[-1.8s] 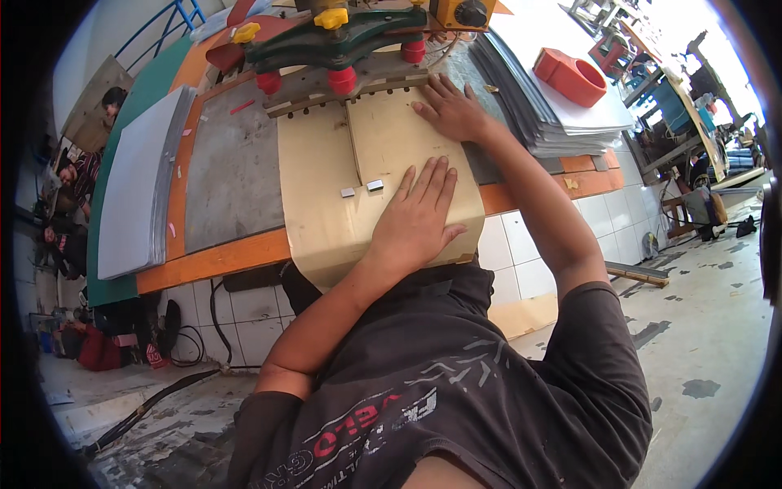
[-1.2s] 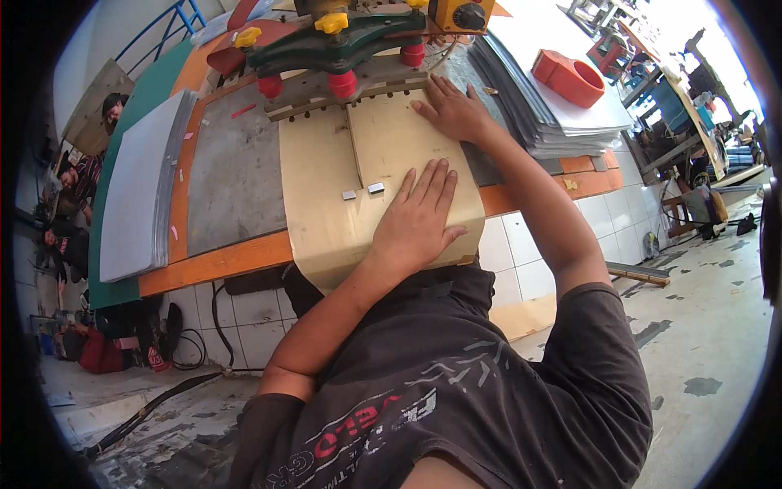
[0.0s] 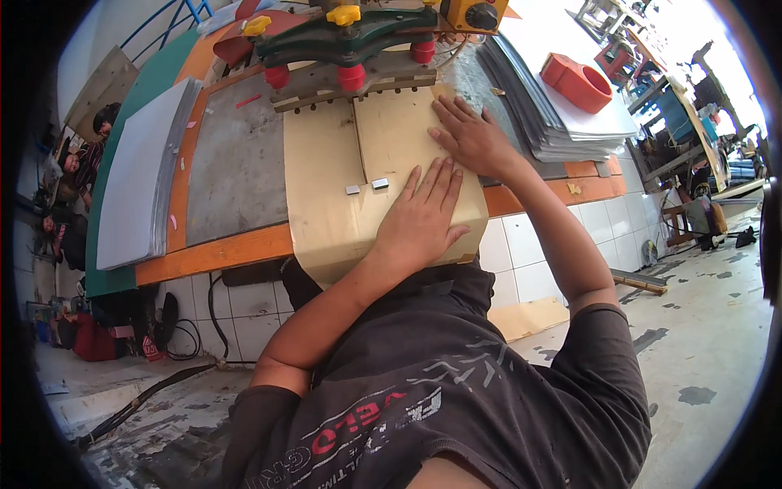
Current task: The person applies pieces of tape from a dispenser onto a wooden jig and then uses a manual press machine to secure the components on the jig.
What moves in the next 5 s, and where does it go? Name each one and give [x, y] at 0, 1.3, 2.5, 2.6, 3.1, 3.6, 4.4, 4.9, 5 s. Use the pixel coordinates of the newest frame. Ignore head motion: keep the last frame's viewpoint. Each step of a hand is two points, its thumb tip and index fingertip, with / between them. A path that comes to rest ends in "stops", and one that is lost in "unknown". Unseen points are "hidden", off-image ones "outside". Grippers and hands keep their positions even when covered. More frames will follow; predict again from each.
red tape dispenser: [575, 83] [581, 76] [509, 270] [508, 270] [523, 275] [549, 262] [575, 131] [565, 77] [563, 77]
strip of brown tape: hidden hidden [456, 259] [455, 254] [466, 258] [457, 240] [454, 286] [441, 287] [441, 287]
left hand: [468, 224]/[458, 170] [468, 236]/[461, 186] [455, 253]/[445, 274] [459, 248]/[446, 272] [462, 243]/[441, 268] [412, 222]/[387, 249] [452, 313]/[428, 304] [440, 294]/[413, 290] [444, 294]/[414, 288]
right hand: [434, 130]/[441, 97] [589, 90]/[599, 78] [523, 288]/[536, 265] [522, 291]/[537, 265] [536, 298]/[553, 267] [555, 278]/[574, 261] [572, 139]/[592, 149] [571, 85]/[579, 65] [551, 127]/[550, 96]

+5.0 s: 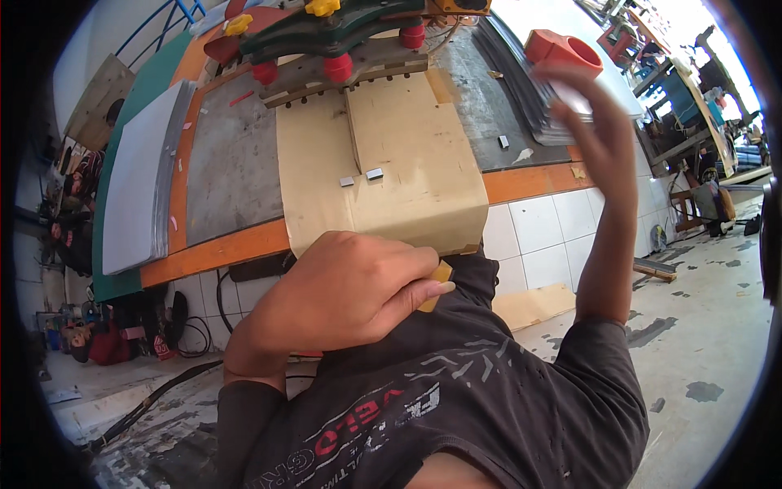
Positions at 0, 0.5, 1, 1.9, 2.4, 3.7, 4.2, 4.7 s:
strip of brown tape: [435, 281] [423, 276] [433, 242] [355, 202] [263, 151] [263, 124] [273, 119] [273, 120]
left hand: [438, 288]/[408, 282] [429, 271]/[390, 263] [382, 210]/[340, 209] [320, 170]/[313, 169] [243, 127]/[247, 131] [249, 103]/[250, 100] [264, 106]/[261, 96] [268, 105]/[263, 97]
right hand: [551, 110]/[548, 77] [436, 272]/[445, 255] [439, 219]/[453, 217] [421, 180]/[434, 121] [349, 215]/[334, 178] [267, 151]/[294, 99] [267, 153]/[300, 96] [268, 153]/[300, 96]

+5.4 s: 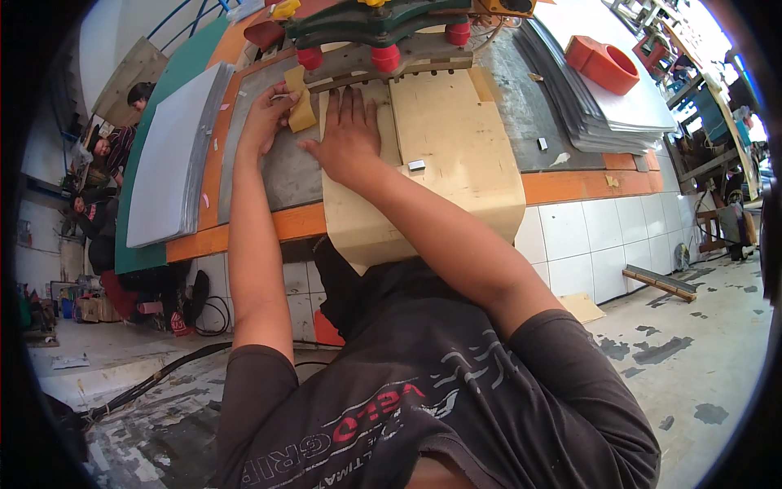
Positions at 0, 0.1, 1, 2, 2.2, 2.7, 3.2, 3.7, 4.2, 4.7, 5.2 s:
strip of brown tape: [299, 100] [301, 101] [308, 110] [323, 114] [325, 114] [329, 115] [327, 117] [328, 116] hidden hidden hidden
left hand: [297, 91]/[295, 85] [297, 91]/[295, 85] [303, 98]/[299, 94] [327, 96]/[310, 87] [330, 97]/[307, 86] [333, 98]/[303, 80] [331, 99]/[298, 83] [330, 101]/[312, 90] [329, 105]/[326, 92] [329, 92]/[328, 82] [329, 116]/[330, 96]
right hand: [303, 139]/[339, 87] [304, 140]/[341, 88] [308, 187]/[339, 134] [307, 187]/[339, 133] unknown

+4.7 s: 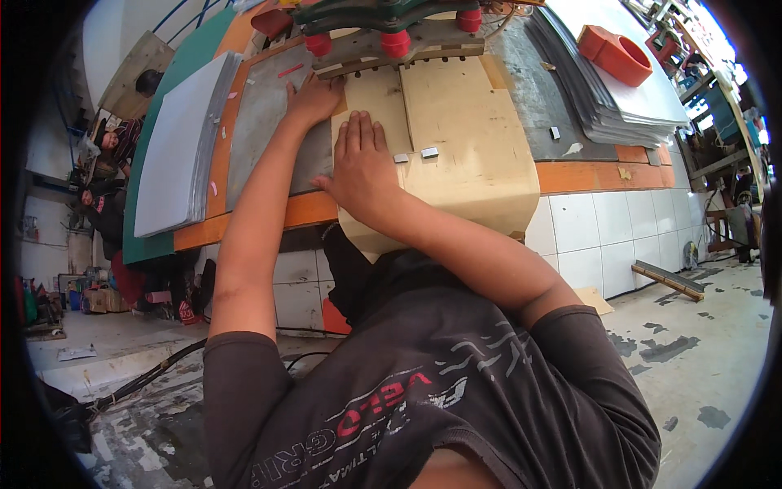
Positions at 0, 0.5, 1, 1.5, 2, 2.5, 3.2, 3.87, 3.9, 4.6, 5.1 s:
left hand: [341, 78]/[340, 68] [341, 102]/[342, 82] [334, 122]/[348, 102] [342, 79]/[341, 73] [347, 88]/[346, 73] [345, 151]/[343, 115] [339, 85]/[335, 78] [349, 130]/[341, 105] [349, 131]/[340, 106] [351, 83]/[347, 71] [353, 129]/[341, 97]

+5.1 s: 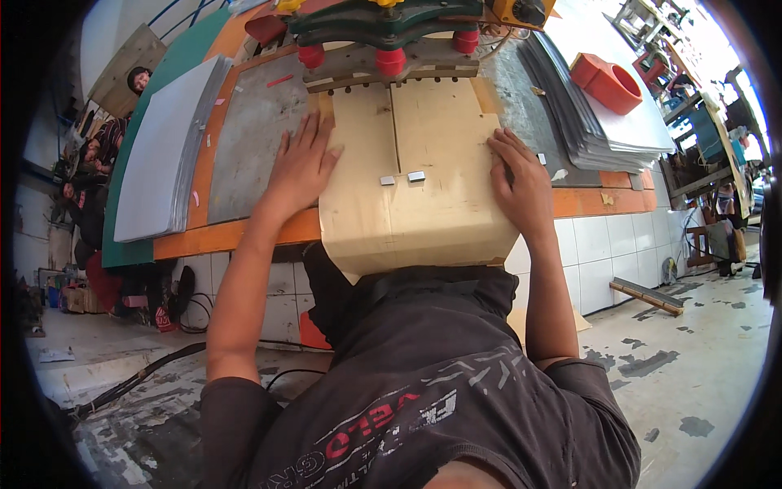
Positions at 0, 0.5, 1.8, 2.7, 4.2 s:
left hand: [336, 148]/[325, 113] [374, 243]/[357, 167] [287, 95]/[284, 87] [303, 81]/[305, 65] [306, 78]/[312, 71]
right hand: [501, 161]/[497, 138] [444, 235]/[449, 156] [502, 77]/[503, 68] [463, 45]/[465, 41] [473, 65]/[469, 46]

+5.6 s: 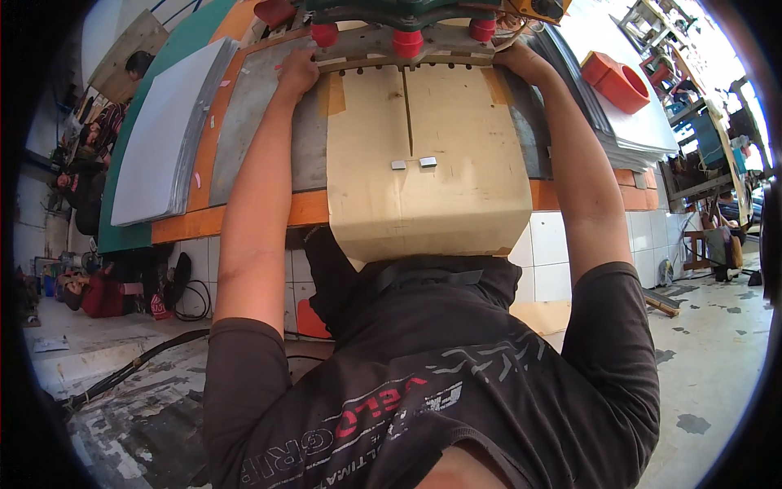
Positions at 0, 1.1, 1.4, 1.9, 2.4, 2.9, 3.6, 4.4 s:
left hand: [309, 59]/[318, 48] [314, 60]/[320, 49] [318, 60]/[328, 51] [324, 59]/[329, 55] stops
right hand: [483, 55]/[479, 39] [482, 53]/[478, 37] [485, 55]/[481, 38] [482, 57]/[478, 45] [483, 65]/[480, 54] [484, 64]/[486, 57] [486, 54]/[484, 57] [484, 60]/[481, 53]

